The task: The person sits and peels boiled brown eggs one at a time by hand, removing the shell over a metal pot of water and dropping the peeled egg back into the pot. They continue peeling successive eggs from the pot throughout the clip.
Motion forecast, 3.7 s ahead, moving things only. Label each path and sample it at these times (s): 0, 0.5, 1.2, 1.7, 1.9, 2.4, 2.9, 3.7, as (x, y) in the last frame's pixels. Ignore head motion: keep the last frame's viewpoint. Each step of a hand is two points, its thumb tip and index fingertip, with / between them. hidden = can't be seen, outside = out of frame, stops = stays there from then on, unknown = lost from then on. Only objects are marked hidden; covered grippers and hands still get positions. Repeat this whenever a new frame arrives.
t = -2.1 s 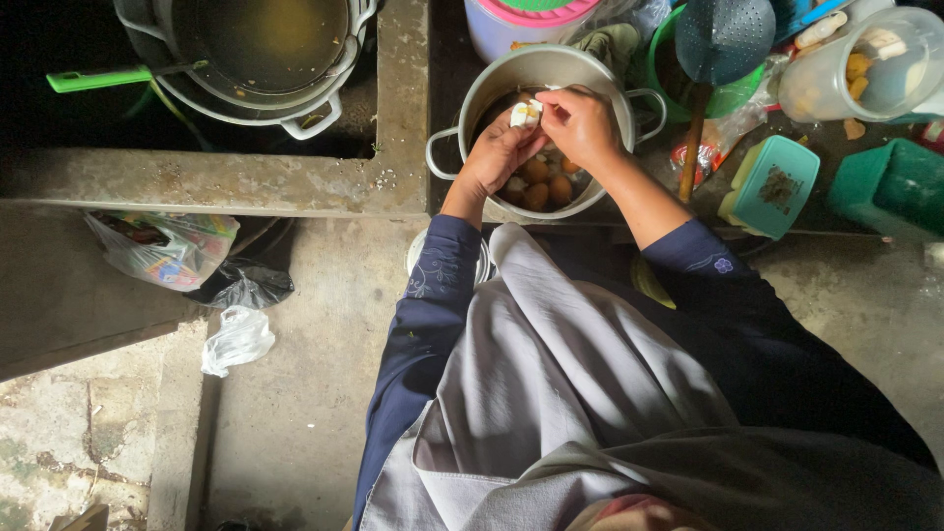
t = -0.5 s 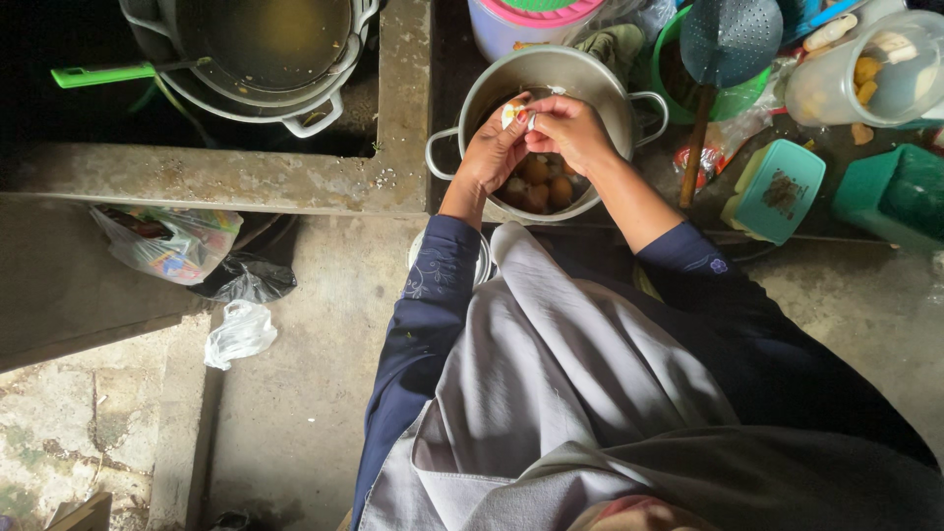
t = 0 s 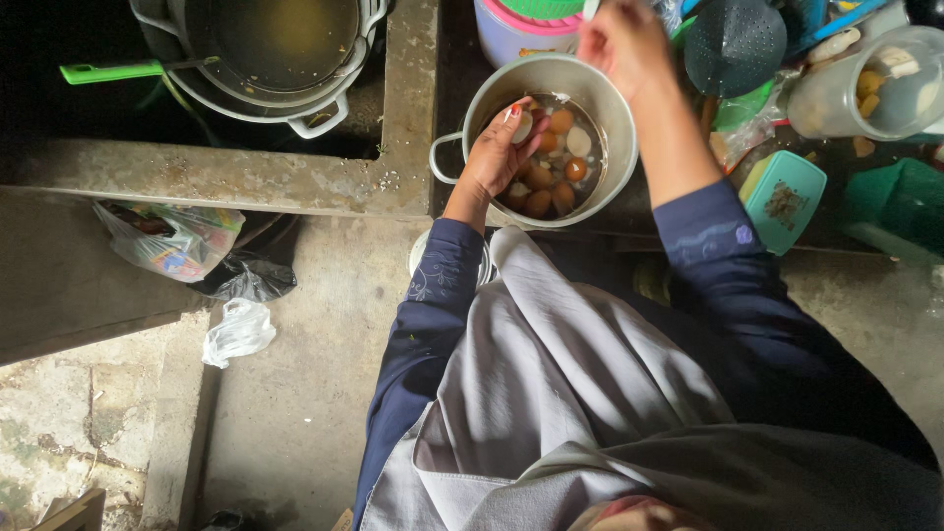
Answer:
left hand: (515, 105)/(533, 96) (503, 104)/(527, 94) (501, 103)/(527, 112) (508, 104)/(531, 113) stops

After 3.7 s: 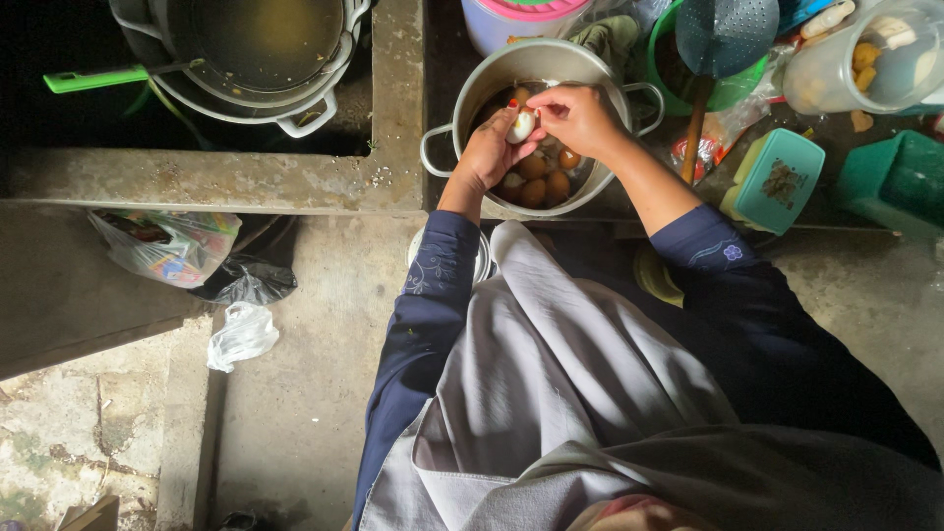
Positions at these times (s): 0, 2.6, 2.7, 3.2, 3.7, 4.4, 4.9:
boiled brown egg: hidden hidden hidden hidden (508, 123) (536, 118) (530, 121)
left hand: (512, 101)/(533, 105) (514, 155)/(505, 165) (512, 170)/(501, 179) (516, 155)/(498, 160) (530, 124)/(526, 117) (531, 132)/(533, 101) (531, 133)/(529, 99)
right hand: (541, 111)/(532, 102) (548, 103)/(542, 99) (541, 153)/(534, 150) (506, 202)/(506, 195) (529, 189)/(539, 169) (560, 129)/(559, 110) (546, 125)/(543, 108)

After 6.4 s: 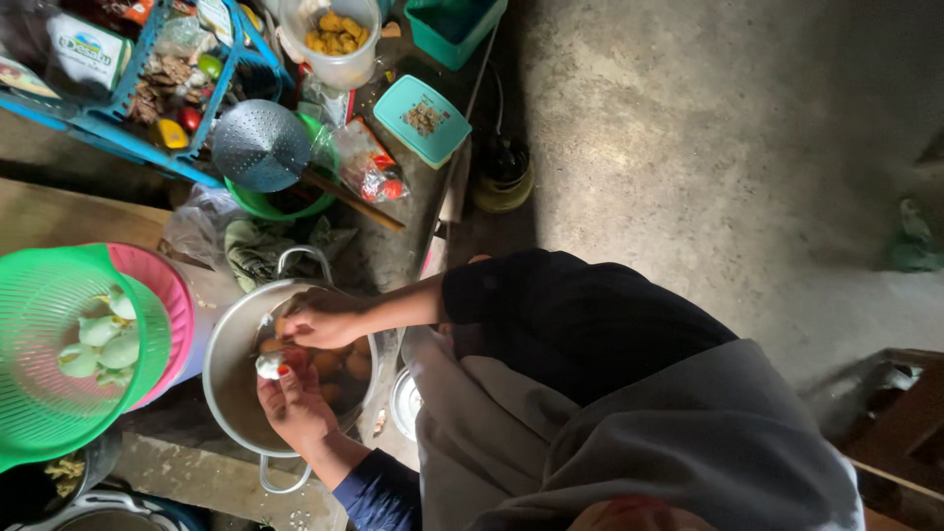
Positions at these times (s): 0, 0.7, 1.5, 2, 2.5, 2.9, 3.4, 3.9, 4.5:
boiled brown egg: (270, 363) (283, 346) (283, 308) (280, 318) (285, 319) stops
left hand: (284, 369)/(270, 358) (299, 348)/(279, 339) (294, 309)/(268, 301) (295, 314)/(267, 316) (295, 315)/(272, 313) (294, 317)/(275, 311) (295, 316)/(275, 314) (296, 316)/(282, 307) (289, 320)/(275, 316)
right hand: (273, 350)/(268, 343) (291, 344)/(272, 343) (280, 288)/(275, 291) (285, 304)/(272, 302) (293, 300)/(276, 300) (281, 308)/(272, 309) (292, 293)/(278, 293) (283, 299)/(273, 301) (285, 309)/(272, 309)

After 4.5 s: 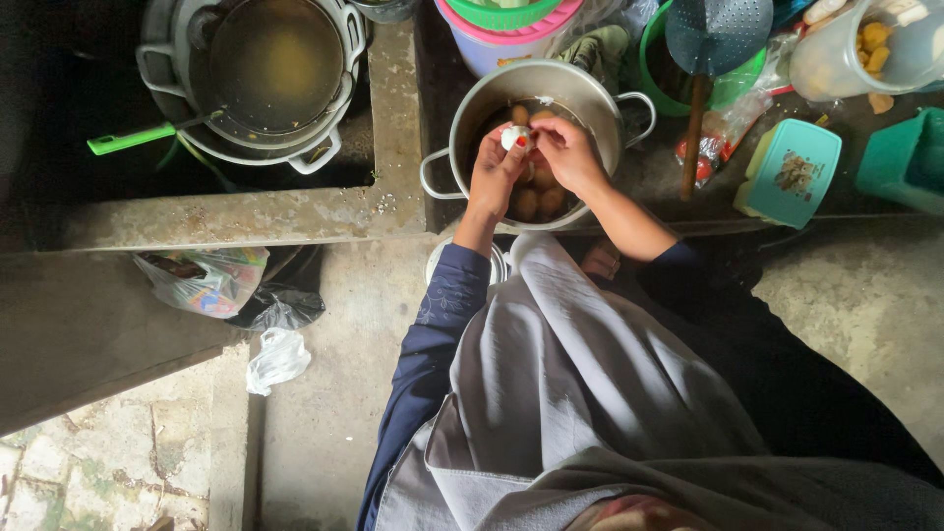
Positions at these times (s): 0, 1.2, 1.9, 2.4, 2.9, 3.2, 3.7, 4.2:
boiled brown egg: (516, 139) (525, 133) (527, 131) (532, 134) (526, 119) (514, 118) stops
left hand: (520, 137)/(515, 121) (516, 118)/(520, 110) (513, 116)/(521, 111) (514, 115)/(523, 111) (518, 113)/(519, 92) (521, 118)/(507, 94) (522, 123)/(500, 95) (518, 130)/(498, 94)
right hand: (530, 129)/(525, 117) (533, 125)/(530, 111) (536, 130)/(533, 112) (533, 124)/(533, 107) (531, 109)/(527, 91) (525, 109)/(518, 91) (520, 96)/(519, 91) (520, 98)/(517, 82)

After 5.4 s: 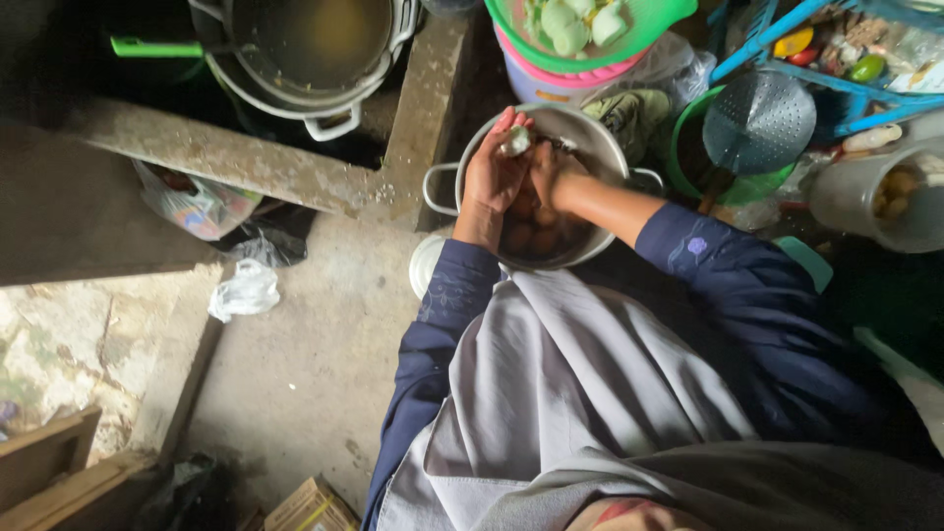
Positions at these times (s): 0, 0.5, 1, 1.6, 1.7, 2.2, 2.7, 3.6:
right hand: (541, 206)/(535, 159) (543, 217)/(541, 200) (549, 186)/(545, 180) (558, 187)/(554, 179) (564, 201)/(560, 198) (571, 204)/(567, 199) (551, 173)/(542, 152) (551, 160)/(544, 140)

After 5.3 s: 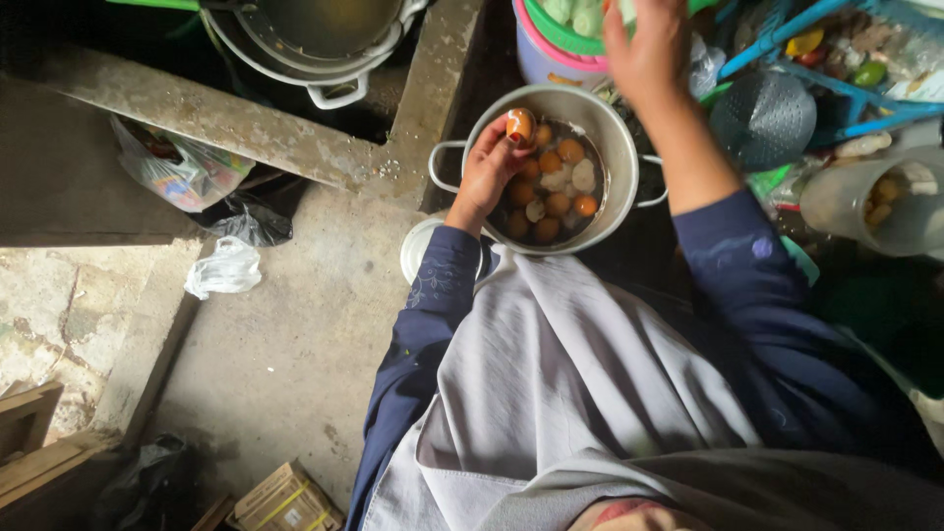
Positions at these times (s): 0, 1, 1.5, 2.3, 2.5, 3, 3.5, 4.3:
boiled brown egg: (519, 125) (537, 133) (531, 132) (537, 143) (534, 140) (538, 141) stops
left hand: (515, 130)/(519, 109) (542, 147)/(537, 110) (536, 143)/(534, 111) (538, 158)/(539, 122) (536, 159)/(534, 120) (540, 152)/(538, 119) (540, 148)/(543, 119) (539, 141)/(542, 119)
right hand: (610, 29)/(606, 20) (548, 134)/(547, 117) (561, 129)/(550, 119) (562, 116)/(555, 111) (569, 114)/(561, 112) (550, 129)/(546, 122) (570, 131)/(560, 124) (558, 137)/(552, 120)

